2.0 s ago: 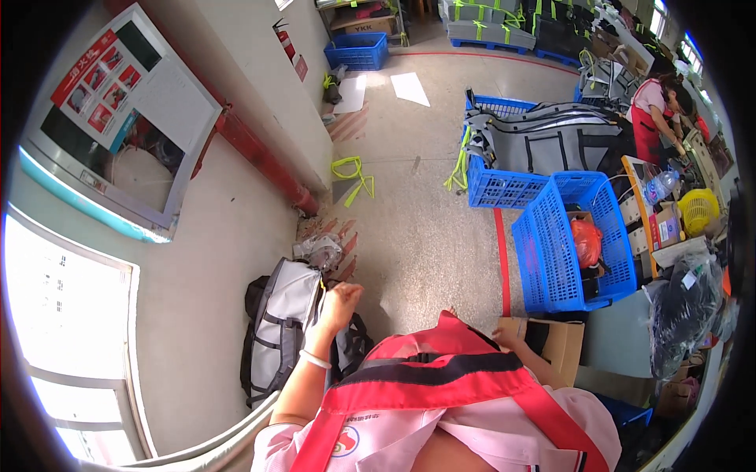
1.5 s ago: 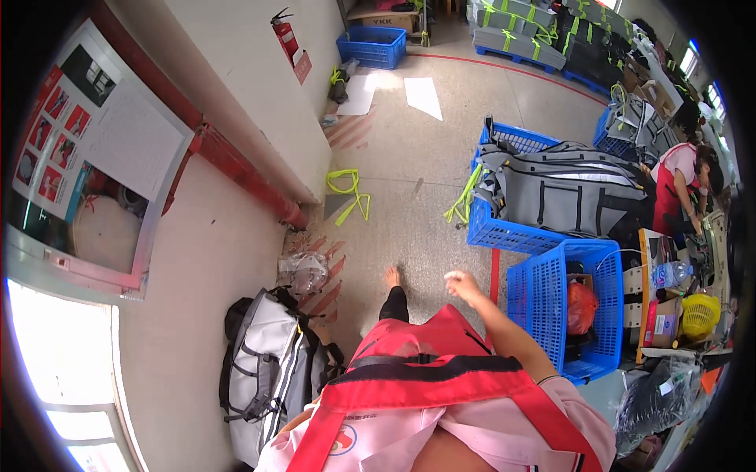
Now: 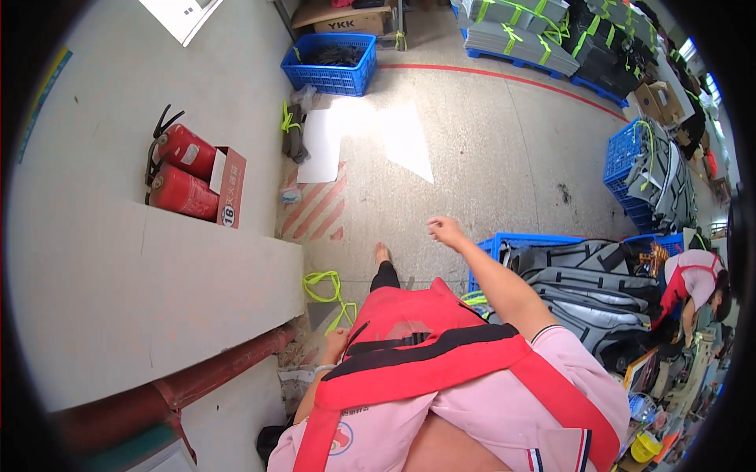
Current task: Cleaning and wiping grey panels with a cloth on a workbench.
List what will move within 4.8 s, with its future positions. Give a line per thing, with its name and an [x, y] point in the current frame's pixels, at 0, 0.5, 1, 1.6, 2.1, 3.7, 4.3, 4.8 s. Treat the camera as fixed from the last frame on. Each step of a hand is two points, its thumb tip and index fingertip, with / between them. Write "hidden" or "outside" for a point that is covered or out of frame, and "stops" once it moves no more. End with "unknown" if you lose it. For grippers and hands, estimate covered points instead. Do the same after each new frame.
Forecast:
left hand: [349, 328]/[351, 334] [321, 225]/[323, 227] [365, 162]/[365, 164] [386, 120]/[384, 127] [380, 59]/[380, 64] outside outside outside
right hand: [429, 227]/[426, 225] [498, 212]/[498, 214] [490, 212]/[491, 216] [467, 93]/[466, 96] [499, 83]/[498, 85] [499, 29]/[501, 32] outside outside

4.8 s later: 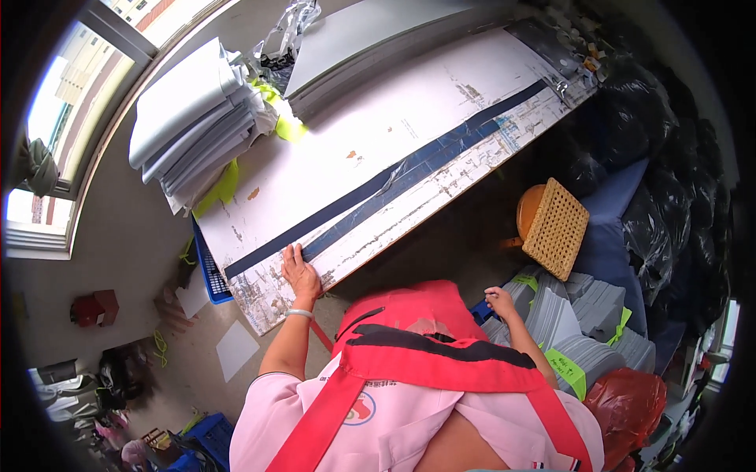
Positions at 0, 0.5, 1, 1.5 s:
long grey panel: [372, 31] [372, 31] [344, 31] [334, 41]
left hand: [305, 263]/[297, 245] [310, 192]/[308, 189] [297, 87]/[294, 87] [302, 92]/[302, 92]
right hand: [486, 296]/[484, 291] [432, 185]/[425, 180] [434, 176]/[428, 174] [363, 104]/[348, 96]

